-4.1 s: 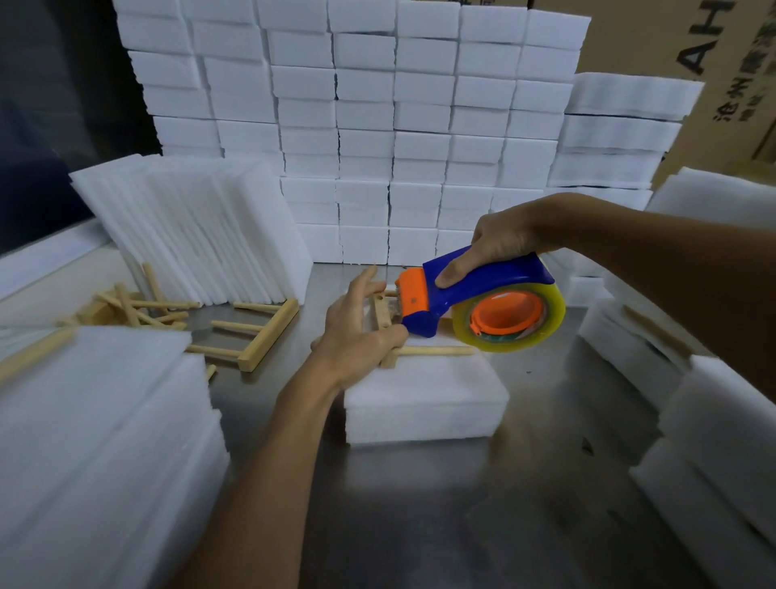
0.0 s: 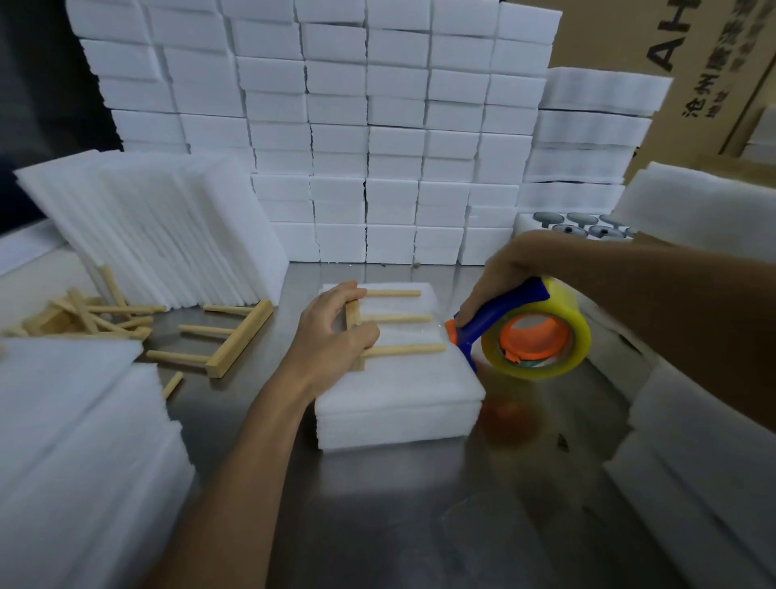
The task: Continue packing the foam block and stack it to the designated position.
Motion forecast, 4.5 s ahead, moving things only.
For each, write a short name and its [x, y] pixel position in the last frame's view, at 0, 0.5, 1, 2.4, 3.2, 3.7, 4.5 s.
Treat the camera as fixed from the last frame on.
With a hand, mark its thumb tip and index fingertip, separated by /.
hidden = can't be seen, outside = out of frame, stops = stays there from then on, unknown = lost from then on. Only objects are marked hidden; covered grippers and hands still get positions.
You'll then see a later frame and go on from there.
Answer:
blue and orange tape dispenser: hidden [520, 290] [514, 311] stops
foam block with taped wooden rack: [395, 367] [395, 365] [398, 365] [389, 366] [377, 363] [384, 337] [302, 275]
left hand: [370, 330]/[372, 285] [370, 329]/[371, 284] [374, 329]/[371, 284] [333, 310]/[334, 300] [315, 330]/[314, 306] [333, 290]/[308, 297] [228, 171]/[114, 237]

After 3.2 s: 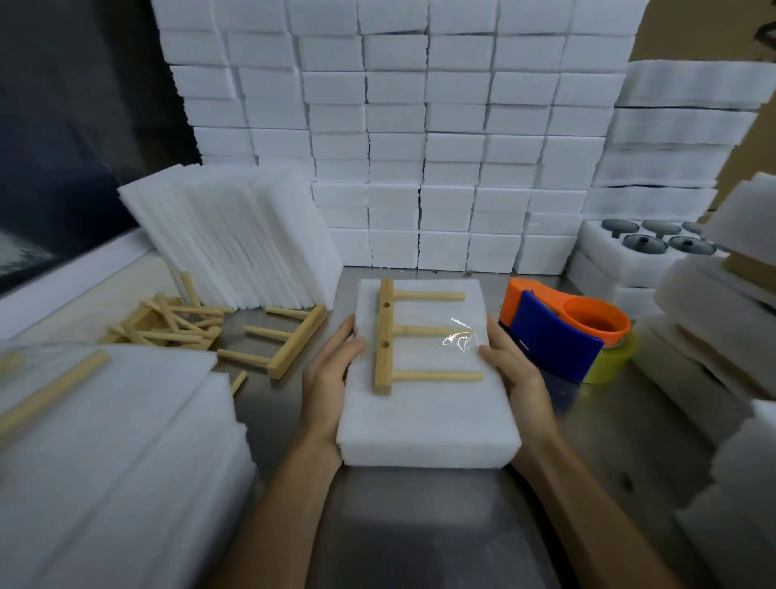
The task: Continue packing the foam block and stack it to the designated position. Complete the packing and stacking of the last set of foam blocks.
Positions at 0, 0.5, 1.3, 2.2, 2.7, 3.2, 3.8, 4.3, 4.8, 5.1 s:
foam block with taped wooden rack: [424, 370] [433, 343] [357, 281] [72, 318] [51, 326] [75, 333] [64, 337] [75, 355] stops
left hand: [367, 342]/[367, 317] [388, 309]/[362, 309] [297, 204]/[198, 257] outside outside outside outside [472, 268]/[461, 250] [443, 404]/[437, 392] [441, 374]/[435, 362]
right hand: [475, 353]/[466, 310] [520, 320]/[472, 311] [433, 262]/[410, 273] [119, 213]/[140, 261] [109, 221]/[130, 273] [146, 256]/[163, 291] [192, 233]/[181, 296] [411, 311]/[400, 337] [531, 302]/[525, 306] [568, 239]/[578, 233]

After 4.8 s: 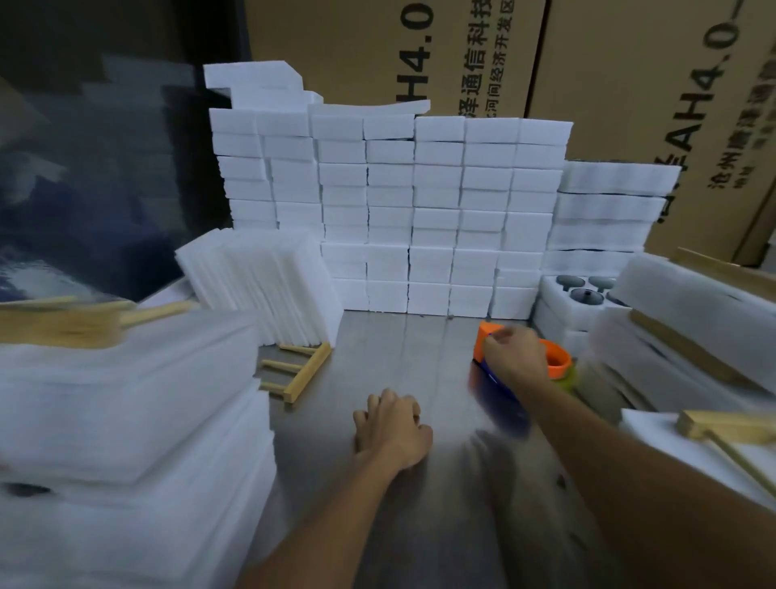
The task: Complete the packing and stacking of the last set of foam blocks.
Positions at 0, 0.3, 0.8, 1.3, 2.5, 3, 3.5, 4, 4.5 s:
foam tray holding six glass cups: [583, 299] [583, 299] [586, 295] [589, 295] [511, 288] [433, 337] [424, 361] [424, 381] [419, 378]
left hand: [423, 422]/[419, 414] [422, 400]/[418, 390] [422, 376]/[407, 366] [423, 367]/[408, 359] [416, 367]/[411, 367] [361, 345]/[370, 353] [384, 375]/[382, 377] [374, 375]/[374, 385] [379, 370]/[383, 358]
right hand: [490, 341]/[486, 345] [519, 293]/[528, 288] [540, 299]/[569, 281] [556, 302]/[575, 284] [478, 320]/[475, 301] [445, 393]/[428, 352] [435, 386]/[442, 360] [477, 370]/[463, 378] [467, 374]/[463, 376]

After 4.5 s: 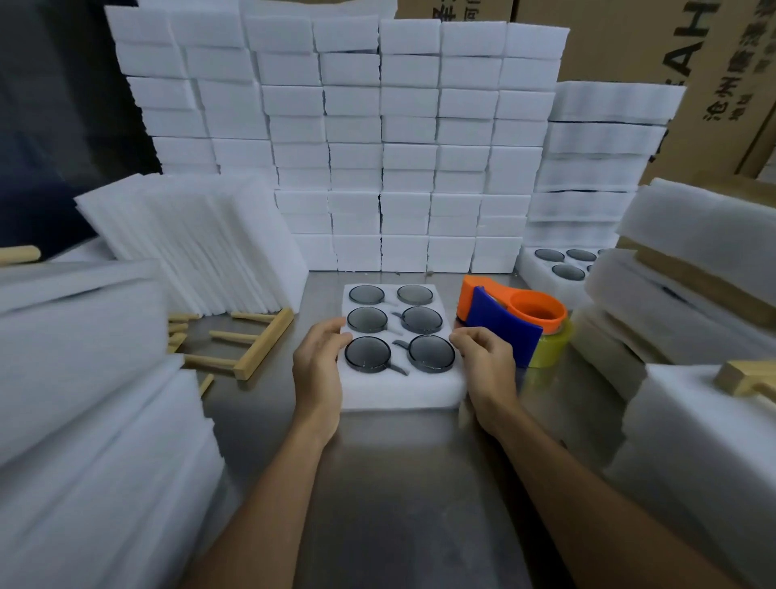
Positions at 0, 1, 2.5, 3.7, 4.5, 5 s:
foam tray holding six glass cups: [398, 341] [384, 339] [393, 381] [400, 384] stops
thin white foam sheet: hidden [266, 240] [382, 309] [389, 326] stops
left hand: [349, 335]/[354, 321] [329, 328]/[342, 319] [338, 334]/[350, 306] [355, 330]/[352, 311] [366, 323]/[359, 300] [372, 329]/[360, 302]
right hand: [452, 335]/[448, 337] [266, 275]/[299, 238] [417, 311]/[424, 320] [418, 311]/[428, 289] stops

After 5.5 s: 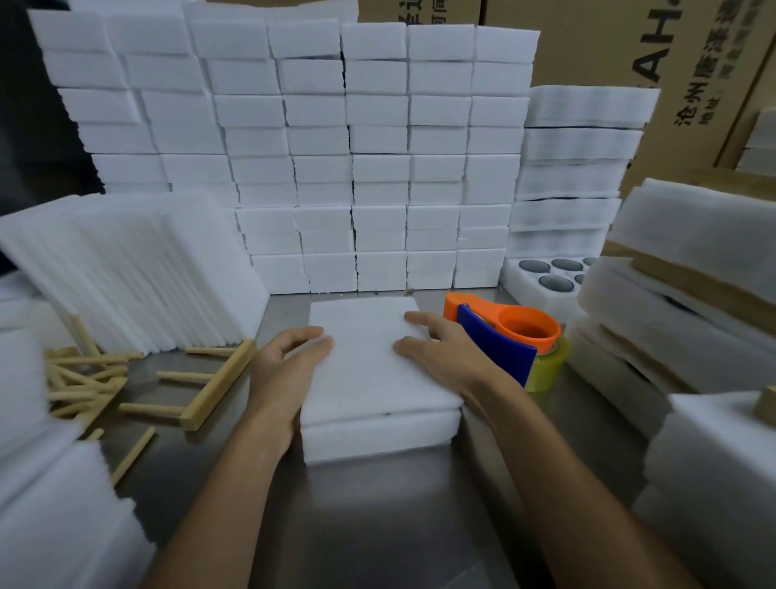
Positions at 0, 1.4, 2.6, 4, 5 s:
blue and orange tape dispenser: [507, 339] [507, 339] [507, 339] [507, 339] [487, 298]
three-peg wooden rack: [205, 383] [346, 281] [348, 317] [355, 341] [356, 339]
left hand: [328, 344]/[323, 332] [325, 301]/[347, 272] [340, 304]/[336, 295] [350, 321]/[312, 305] [339, 311]/[329, 295]
right hand: [396, 340]/[403, 311] [427, 248]/[409, 266] [368, 346]/[385, 352] [360, 343]/[381, 316] [488, 308]/[500, 308]

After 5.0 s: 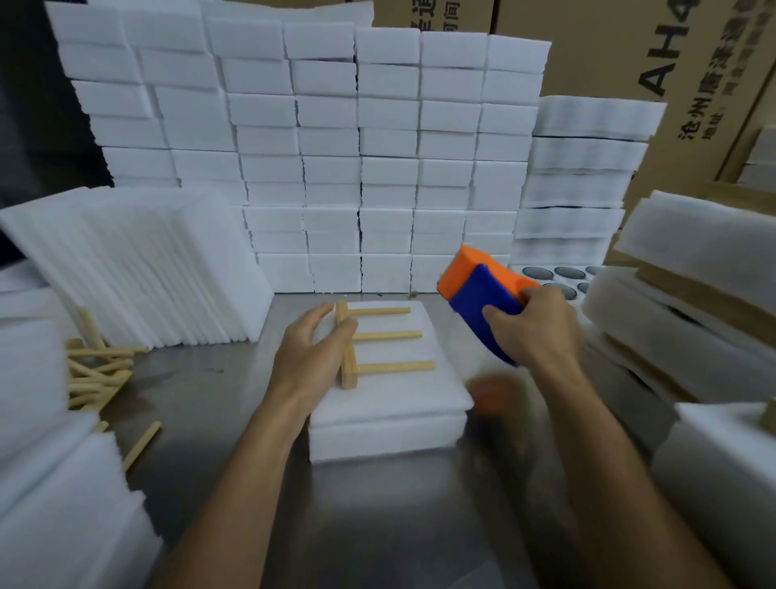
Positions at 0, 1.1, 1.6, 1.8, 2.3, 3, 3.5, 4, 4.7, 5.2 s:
blue and orange tape dispenser: [495, 304] [373, 253] [379, 271] [384, 279] [385, 264] [419, 281] [419, 294] [427, 296] [449, 289] [496, 303]
three-peg wooden rack: [366, 340] [352, 352] stops
left hand: [348, 312]/[338, 296] [375, 237]/[356, 248] [394, 249]/[367, 251] [392, 249]/[380, 265] [395, 232]/[385, 248] [349, 278]/[361, 283] [356, 314]/[367, 302] [337, 315]/[349, 296] [363, 293]/[362, 291] [291, 275]/[281, 284]
right hand: [495, 313]/[506, 313] [398, 221]/[422, 241] [409, 235]/[418, 256] [407, 227]/[420, 246] [382, 227]/[395, 255] [431, 262]/[435, 284] [434, 273]/[432, 297] [440, 273]/[437, 296] [404, 227]/[441, 271] [442, 276]/[479, 280]

